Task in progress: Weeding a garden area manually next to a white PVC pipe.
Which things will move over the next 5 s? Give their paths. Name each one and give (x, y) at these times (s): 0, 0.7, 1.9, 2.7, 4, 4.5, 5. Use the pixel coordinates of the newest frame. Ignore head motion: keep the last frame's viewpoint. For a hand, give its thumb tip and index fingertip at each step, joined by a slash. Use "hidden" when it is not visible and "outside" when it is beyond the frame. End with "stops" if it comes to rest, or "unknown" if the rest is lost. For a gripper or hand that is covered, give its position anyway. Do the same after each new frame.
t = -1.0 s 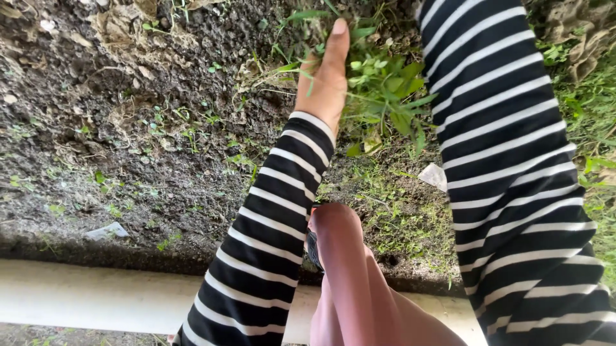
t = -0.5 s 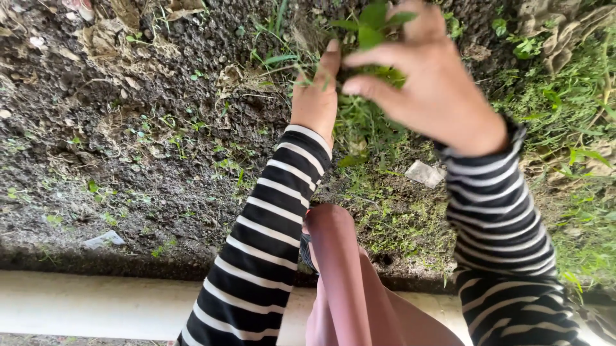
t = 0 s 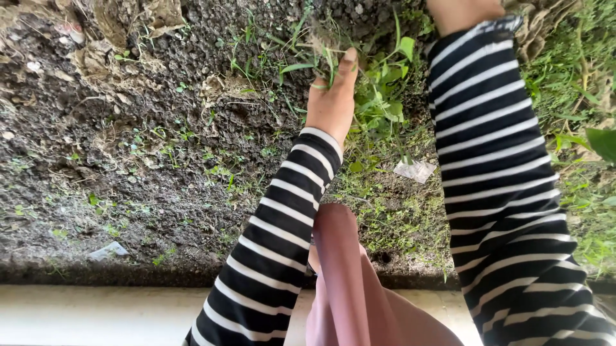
bunch of green weeds and dry leaves: (358, 82) (410, 141) (382, 148) (398, 155) (399, 165) (403, 167) (391, 165)
left hand: (350, 56)/(346, 76) (413, 133)/(401, 138) (372, 153)/(380, 133) (405, 146)/(394, 162) (394, 159)/(406, 142) (419, 151)/(405, 152) (387, 166)/(398, 145)

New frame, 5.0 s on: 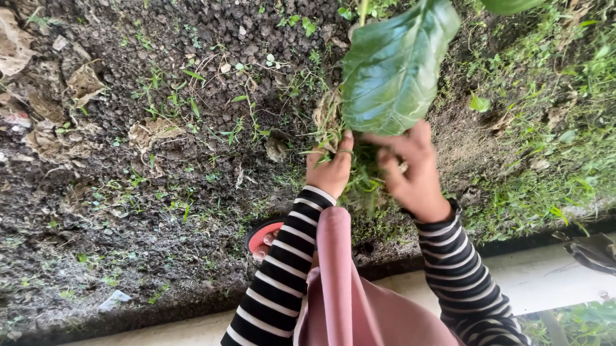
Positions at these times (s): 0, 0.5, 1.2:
bunch of green weeds and dry leaves: (348, 154) (331, 148) (360, 167)
left hand: (345, 156)/(349, 133) (331, 140)/(334, 129) (352, 148)/(359, 136)
right hand: (378, 158)/(370, 132) (387, 128)/(382, 119) (483, 103)/(475, 107)

